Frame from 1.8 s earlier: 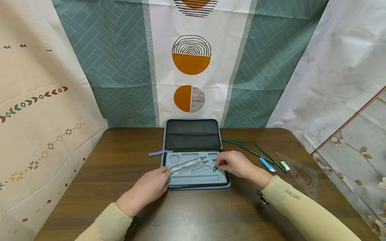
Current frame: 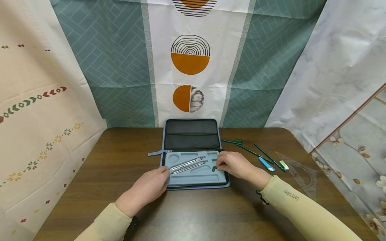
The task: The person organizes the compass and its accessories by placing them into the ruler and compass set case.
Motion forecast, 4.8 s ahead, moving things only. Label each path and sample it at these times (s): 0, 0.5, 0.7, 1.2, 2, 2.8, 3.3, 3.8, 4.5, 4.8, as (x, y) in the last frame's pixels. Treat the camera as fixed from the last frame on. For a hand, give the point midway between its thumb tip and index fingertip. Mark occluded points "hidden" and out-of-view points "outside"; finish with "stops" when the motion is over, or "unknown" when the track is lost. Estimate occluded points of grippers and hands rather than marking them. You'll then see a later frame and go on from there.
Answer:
right hand: (216, 169) (217, 169) (219, 164) (235, 150) (238, 140) (236, 140) stops

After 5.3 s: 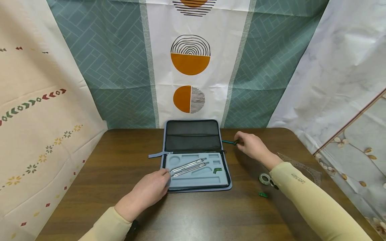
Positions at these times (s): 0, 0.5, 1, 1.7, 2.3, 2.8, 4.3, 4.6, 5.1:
green pencil sharpener: (236, 142) (232, 144) (225, 149) (217, 161) stops
right hand: (235, 143) (230, 144) (225, 150) (217, 163) (216, 164) (217, 164) (237, 156) (262, 155) (284, 164)

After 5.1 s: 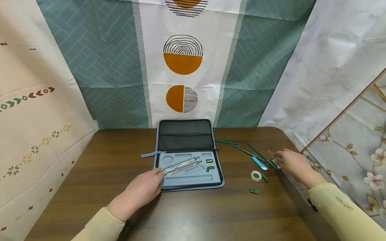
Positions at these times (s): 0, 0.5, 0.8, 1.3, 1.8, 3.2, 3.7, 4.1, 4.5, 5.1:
white and green eraser: (276, 163) (275, 162) (275, 162) (275, 162) (274, 161) (251, 153) (237, 152) (227, 152) (218, 153) (209, 153)
right hand: (274, 161) (275, 164) (274, 164) (274, 164) (274, 162) (249, 155) (236, 154) (226, 154) (218, 154) (208, 153)

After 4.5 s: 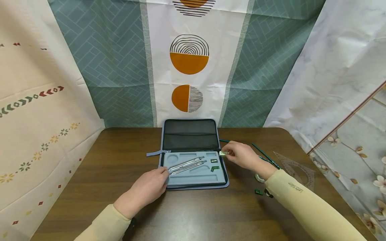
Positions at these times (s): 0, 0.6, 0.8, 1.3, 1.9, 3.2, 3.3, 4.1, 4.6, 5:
white and green eraser: (223, 153) (214, 153) (212, 153) stops
right hand: (223, 154) (213, 153) (212, 153) (209, 153) (210, 154) (210, 157) (211, 156) (228, 144) stops

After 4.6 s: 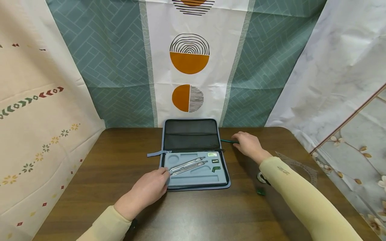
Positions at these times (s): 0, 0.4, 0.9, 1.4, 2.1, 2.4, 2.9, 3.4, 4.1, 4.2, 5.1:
green pencil: (231, 141) (230, 141) (230, 141) (230, 140) (231, 140) (232, 138) (241, 135) (238, 148) (201, 179) (199, 180) (196, 181)
right hand: (232, 142) (231, 141) (230, 142) (232, 143) (233, 143) (235, 140) (246, 138) (244, 151) (210, 178) (209, 179) (205, 182)

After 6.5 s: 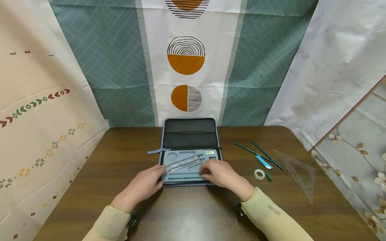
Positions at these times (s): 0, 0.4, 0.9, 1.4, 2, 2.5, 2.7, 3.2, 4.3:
green pencil: (252, 151) (252, 151) (252, 151) (252, 151) (248, 149) (248, 149) (248, 149) (248, 150) (229, 150)
right hand: (200, 176) (213, 164) (234, 154) (245, 152) (249, 153) (250, 154) (250, 154) (251, 153) (231, 154)

